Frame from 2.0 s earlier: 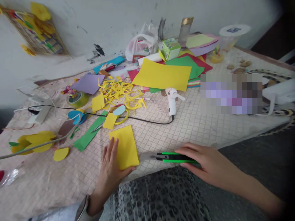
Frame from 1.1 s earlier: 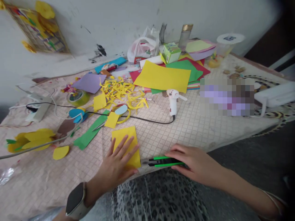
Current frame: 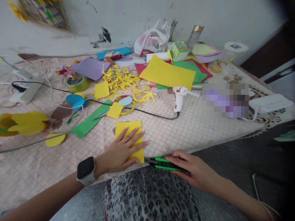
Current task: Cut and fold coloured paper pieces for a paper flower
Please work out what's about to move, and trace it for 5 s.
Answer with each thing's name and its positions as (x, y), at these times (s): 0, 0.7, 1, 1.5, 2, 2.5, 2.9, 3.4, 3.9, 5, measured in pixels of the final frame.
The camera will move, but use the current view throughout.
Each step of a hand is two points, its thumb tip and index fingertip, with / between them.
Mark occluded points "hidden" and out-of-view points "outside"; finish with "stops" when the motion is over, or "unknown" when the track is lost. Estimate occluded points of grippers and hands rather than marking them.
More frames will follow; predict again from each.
green and black utility knife: (163, 165) (159, 165) (160, 168) (157, 169) (152, 169) (145, 170) (144, 171) (142, 173) (141, 176) (206, 119)
right hand: (176, 171)/(164, 160) (170, 172)/(159, 161) (171, 175)/(161, 163) (168, 177)/(158, 166) (162, 178)/(154, 165) (155, 179)/(147, 166) (153, 181)/(146, 168) (150, 183)/(142, 170) (151, 186)/(143, 173) (188, 132)/(181, 127)

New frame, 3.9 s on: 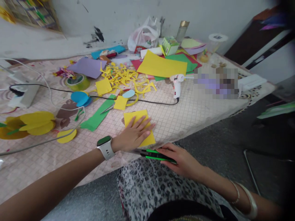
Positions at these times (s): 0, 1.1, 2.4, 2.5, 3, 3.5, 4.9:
green and black utility knife: (154, 155) (202, 99) stops
folded yellow paper: (139, 129) (139, 129) (143, 123) (144, 122) (138, 113) (142, 113) (158, 122)
left hand: (149, 134)/(155, 125) (148, 148)/(146, 131) (143, 125)/(146, 120) (143, 124)/(146, 123) (138, 110)/(138, 110) (143, 106)/(146, 104) (162, 115)/(163, 114)
right hand: (165, 161)/(155, 152) (190, 110)/(183, 107) (154, 119)/(149, 119) (154, 120)/(150, 121) (155, 110)/(153, 112) (152, 123)/(149, 127) (149, 117)/(144, 118)

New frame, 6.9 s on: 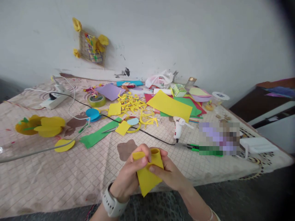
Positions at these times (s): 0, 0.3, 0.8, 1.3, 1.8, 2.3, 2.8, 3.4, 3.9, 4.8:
green and black utility knife: (201, 150) (201, 150) (201, 150) (201, 150) (201, 150) (201, 150) (201, 150) (201, 150) (201, 150) (182, 158)
folded yellow paper: (149, 171) (149, 169) (150, 164) (146, 161) (142, 159) (152, 171) (150, 177) (162, 196) (161, 196) (130, 160)
left hand: (148, 157)/(149, 162) (149, 148)/(158, 152) (146, 137)/(148, 152) (148, 145)/(153, 144) (143, 145)/(148, 144) (151, 165)/(153, 167) (143, 171)/(142, 181) (155, 189)/(158, 200) (148, 191)/(151, 194) (129, 170)/(135, 143)
right hand: (148, 168)/(144, 160) (148, 164)/(144, 156) (147, 160)/(144, 158) (143, 158)/(143, 164) (149, 151)/(149, 158) (152, 163)/(153, 170) (156, 173)/(157, 181) (161, 188)/(168, 197) (167, 190)/(173, 202) (189, 164)/(184, 156)

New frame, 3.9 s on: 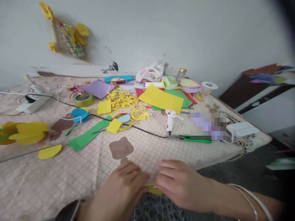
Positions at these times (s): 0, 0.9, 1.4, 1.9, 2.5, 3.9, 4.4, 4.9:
green and black utility knife: (192, 138) (173, 150) (159, 156) (154, 164) (155, 163) (147, 184) (146, 185) (146, 187)
folded yellow paper: (153, 190) (122, 159) (120, 160) (120, 162) stops
left hand: (140, 187)/(143, 189) (123, 168)/(126, 141) (119, 167)/(116, 149) (119, 170)/(119, 161) (117, 171)/(119, 164) (127, 182)/(140, 170) (127, 180)/(141, 170) (126, 189)/(141, 170)
right hand: (158, 184)/(165, 194) (181, 155)/(176, 148) (167, 161)/(162, 154) (162, 169)/(157, 162) (164, 169)/(159, 161) (155, 196)/(148, 180) (154, 199)/(147, 181) (155, 201)/(147, 184)

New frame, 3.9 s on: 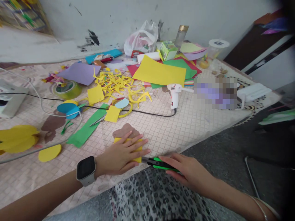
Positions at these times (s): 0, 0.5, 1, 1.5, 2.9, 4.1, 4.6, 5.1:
green and black utility knife: (159, 164) (158, 165) (158, 167) (155, 168) (146, 170) (181, 158) (178, 159) (175, 159)
folded yellow paper: (129, 150) (129, 151) (129, 151) (129, 150) (128, 150) (158, 143) stops
left hand: (139, 165)/(150, 153) (139, 163)/(151, 152) (139, 172)/(150, 153) (139, 179)/(150, 151) (138, 182)/(150, 150) (150, 150)/(161, 140) (142, 156)/(154, 147) (142, 156)/(154, 147)
right hand: (168, 171)/(159, 159) (168, 174)/(158, 160) (169, 175)/(159, 162) (165, 177)/(155, 163) (157, 179)/(149, 164) (184, 166)/(174, 152) (181, 167)/(171, 154) (181, 167)/(171, 154)

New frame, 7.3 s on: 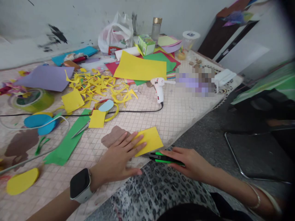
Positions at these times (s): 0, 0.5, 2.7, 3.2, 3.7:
green and black utility knife: (161, 158) (161, 161) (187, 99) stops
folded yellow paper: (148, 142) (147, 142) (126, 125) (131, 133) (122, 121)
left hand: (141, 173)/(147, 144) (140, 171)/(147, 144) (132, 127)/(130, 111) (140, 138)/(139, 117) (135, 120)/(139, 109)
right hand: (170, 163)/(160, 152) (170, 167)/(159, 156) (133, 122)/(134, 122) (132, 137)/(124, 137) unknown

